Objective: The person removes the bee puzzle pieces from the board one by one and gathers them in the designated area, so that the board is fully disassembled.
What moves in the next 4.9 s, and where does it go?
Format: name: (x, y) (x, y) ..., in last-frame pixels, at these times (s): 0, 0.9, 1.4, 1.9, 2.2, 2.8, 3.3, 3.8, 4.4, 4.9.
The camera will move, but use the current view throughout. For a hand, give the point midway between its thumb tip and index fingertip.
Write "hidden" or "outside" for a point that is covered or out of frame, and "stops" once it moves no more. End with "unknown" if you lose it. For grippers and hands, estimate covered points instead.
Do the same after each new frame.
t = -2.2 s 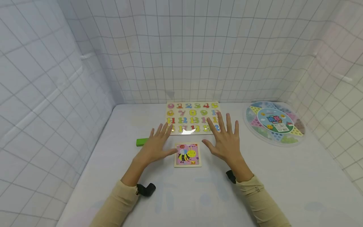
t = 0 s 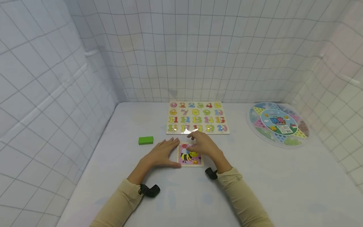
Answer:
pink corner puzzle piece with red flower: (184, 146) (185, 146) (185, 146) (184, 146) (184, 146) (185, 146) (184, 146) (185, 145) (195, 144) (205, 143)
right hand: (181, 144) (177, 148) (176, 148) (177, 148) (177, 148) (177, 148) (177, 147) (178, 147) (190, 144) (200, 144)

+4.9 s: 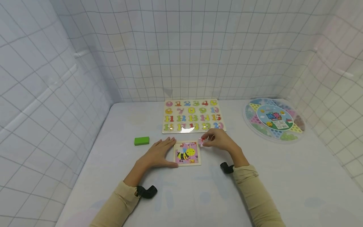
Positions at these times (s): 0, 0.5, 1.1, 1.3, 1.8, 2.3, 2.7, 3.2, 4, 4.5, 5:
pink corner puzzle piece with red flower: (201, 142) (208, 142) (210, 144) stops
right hand: (196, 142) (203, 142) (205, 144) (205, 144) (205, 143) (200, 142) (187, 143) (180, 147) stops

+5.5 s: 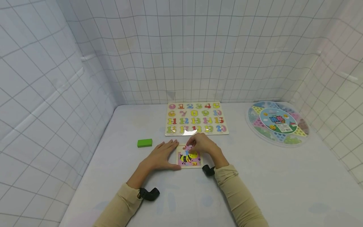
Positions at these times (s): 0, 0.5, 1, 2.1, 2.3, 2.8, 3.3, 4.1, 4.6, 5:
pink edge puzzle piece with blue wing tip: (188, 148) (188, 148) (188, 147) (199, 146) (206, 145) (213, 143) (221, 145) (222, 145) (222, 145) (219, 143)
right hand: (182, 149) (183, 148) (183, 148) (194, 146) (201, 145) (209, 144) (216, 145) (217, 145) (217, 145) (210, 144)

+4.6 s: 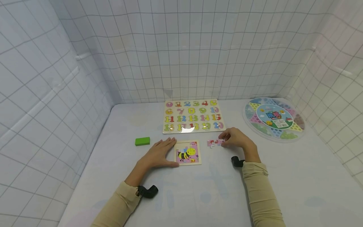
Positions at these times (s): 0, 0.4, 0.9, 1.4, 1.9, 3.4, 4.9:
right hand: (214, 142) (207, 141) (194, 144) (188, 146) stops

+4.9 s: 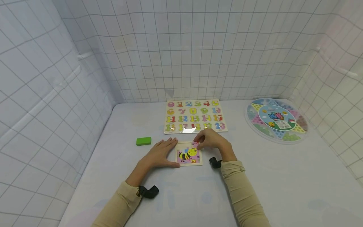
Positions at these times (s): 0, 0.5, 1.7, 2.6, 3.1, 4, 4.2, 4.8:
pink corner puzzle piece with bee antennae: (196, 145) (195, 145) (212, 146) (230, 143) stops
right hand: (189, 145) (189, 145) (207, 146) (224, 143) stops

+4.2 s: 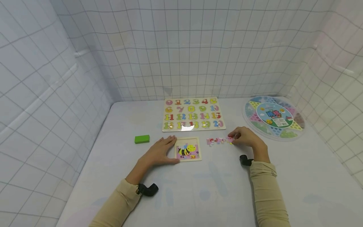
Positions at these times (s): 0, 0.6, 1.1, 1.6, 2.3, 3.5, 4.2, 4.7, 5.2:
right hand: (224, 139) (224, 139) (219, 138) (203, 142) (177, 147) (174, 150) stops

